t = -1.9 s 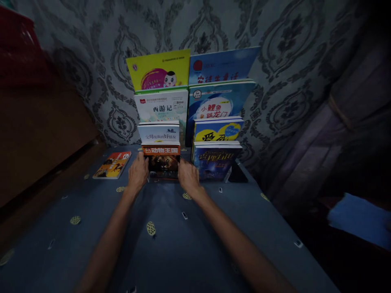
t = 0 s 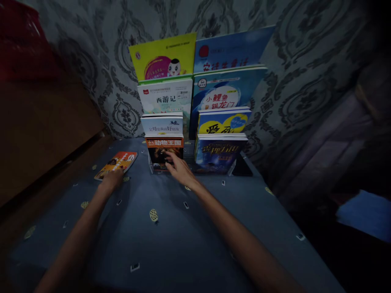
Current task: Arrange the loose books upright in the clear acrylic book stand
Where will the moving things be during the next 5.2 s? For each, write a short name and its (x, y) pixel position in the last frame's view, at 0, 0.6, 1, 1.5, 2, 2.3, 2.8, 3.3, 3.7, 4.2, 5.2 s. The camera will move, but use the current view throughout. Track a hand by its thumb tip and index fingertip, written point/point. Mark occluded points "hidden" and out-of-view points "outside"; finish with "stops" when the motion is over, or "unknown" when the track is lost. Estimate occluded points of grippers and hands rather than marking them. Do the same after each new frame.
orange and yellow illustrated book: (117, 165) (137, 201) (175, 211) (191, 216) (196, 217) (196, 216) (211, 236) (209, 236) (209, 235) (199, 205) (200, 207)
left hand: (121, 174)/(122, 173) (105, 237)/(127, 218) (134, 239)/(162, 220) (154, 234)/(173, 221) (179, 204)/(181, 191) (184, 195)/(184, 184) (188, 227)/(178, 225) (189, 205)/(196, 193) (189, 205)/(196, 193) (181, 185)/(184, 177) (184, 187)/(184, 185)
right hand: (167, 164)/(164, 152) (168, 164)/(164, 152) (163, 182)/(157, 172) (188, 201)/(181, 190) (212, 219)/(207, 200) (211, 264)/(207, 245) (222, 212)/(212, 206) (208, 213)/(206, 195) (219, 210)/(218, 192) (206, 183)/(204, 178) (220, 239)/(214, 225)

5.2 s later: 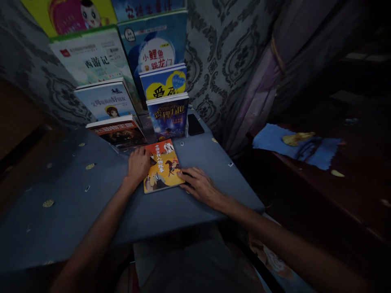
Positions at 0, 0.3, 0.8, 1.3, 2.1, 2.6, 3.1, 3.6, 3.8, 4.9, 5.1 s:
orange and yellow illustrated book: (161, 166) (159, 168) (149, 168) (151, 170) (151, 169) (149, 168) (148, 166) (148, 167) (149, 168) (148, 156) (147, 160)
left hand: (148, 156)/(150, 154) (159, 157)/(154, 159) (169, 167)/(162, 162) (169, 163)/(162, 167) (164, 177)/(159, 170) (151, 192)/(153, 177) (151, 189)/(153, 178) (152, 190)/(152, 179) (141, 173)/(139, 165) (127, 158)/(126, 145) (127, 163)/(125, 155)
right hand: (180, 184)/(175, 176) (174, 197)/(169, 186) (166, 204)/(159, 199) (184, 169)/(178, 170) (176, 168)/(169, 160) (162, 157)/(157, 150) (163, 160)/(156, 153) (160, 184)/(158, 162) (160, 184)/(158, 163) (162, 161)/(159, 154) (165, 156)/(161, 149)

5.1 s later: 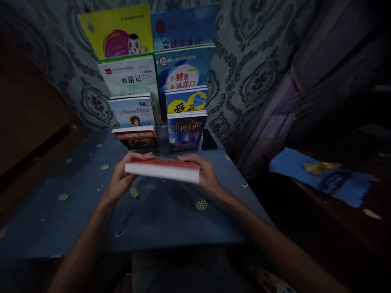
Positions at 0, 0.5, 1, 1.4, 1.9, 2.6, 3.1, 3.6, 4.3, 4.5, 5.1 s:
orange and yellow illustrated book: (163, 168) (165, 187) (168, 187) (167, 185) (166, 185) (166, 187) (165, 200) (169, 234) (153, 171) (153, 169) (129, 127)
left hand: (146, 170)/(144, 161) (143, 188)/(150, 185) (179, 180)/(170, 175) (186, 179)/(183, 179) (187, 179)/(178, 179) (164, 217)/(170, 197) (152, 202)/(152, 189) (139, 228)/(151, 216) (137, 170)/(143, 170) (134, 165)/(142, 166) (109, 126)/(120, 130)
right hand: (180, 168)/(177, 160) (182, 187)/(172, 184) (199, 181)/(185, 173) (200, 178)/(188, 170) (194, 179)/(182, 168) (185, 206)/(174, 190) (186, 255)/(175, 213) (190, 241)/(177, 232) (172, 171)/(167, 168) (167, 167)/(163, 166) (145, 126)/(145, 126)

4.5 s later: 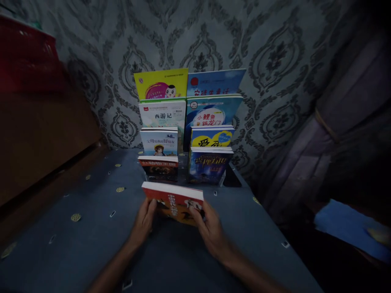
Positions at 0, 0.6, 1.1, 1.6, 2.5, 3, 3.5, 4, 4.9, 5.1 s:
orange and yellow illustrated book: (173, 205) (155, 157) (160, 159) (156, 161) (161, 165) stops
left hand: (154, 198)/(159, 198) (139, 155)/(144, 158) (144, 154)/(149, 156) (142, 157)/(147, 158) (149, 163)/(147, 163) (150, 156)/(146, 145) (149, 155)/(148, 145) (149, 159)/(147, 152) (148, 159)/(145, 151) (147, 158)/(143, 145)
right hand: (191, 207)/(185, 204) (170, 158)/(169, 158) (174, 158)/(172, 157) (172, 160)/(169, 154) (174, 166)/(174, 166) (174, 166)/(174, 167) (173, 166)/(177, 154) (174, 165)/(176, 154) (173, 167)/(177, 154) (170, 166)/(174, 149)

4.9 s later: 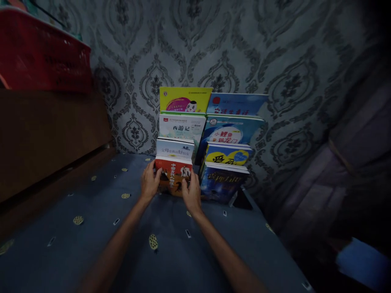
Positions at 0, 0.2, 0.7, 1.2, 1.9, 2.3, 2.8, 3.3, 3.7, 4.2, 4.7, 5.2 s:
left hand: (160, 168)/(157, 159) (160, 167)/(158, 153) (161, 166)/(166, 155) (163, 166)/(166, 154) (160, 147)/(158, 139) (172, 117)/(174, 109) (170, 117)/(173, 111) (163, 124)/(165, 112) (169, 123)/(167, 119) (169, 122)/(165, 118) (170, 124)/(164, 120) (167, 117)/(158, 112)
right hand: (185, 179)/(190, 167) (183, 178)/(189, 162) (177, 169)/(176, 156) (177, 169)/(178, 155) (182, 167)/(178, 155) (211, 125)/(204, 111) (208, 120)/(204, 115) stops

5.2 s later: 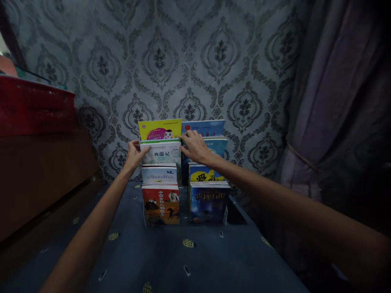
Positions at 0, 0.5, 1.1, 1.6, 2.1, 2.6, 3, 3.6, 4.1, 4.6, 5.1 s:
left hand: (148, 146)/(139, 142) (148, 140)/(143, 138) (145, 139)/(141, 136) (135, 130)/(144, 136) (141, 154)/(142, 151) (148, 154)/(147, 153) (148, 154)/(148, 153) unknown
right hand: (181, 145)/(179, 140) (193, 143)/(191, 137) (198, 138)/(196, 128) (188, 140)/(182, 134) unknown

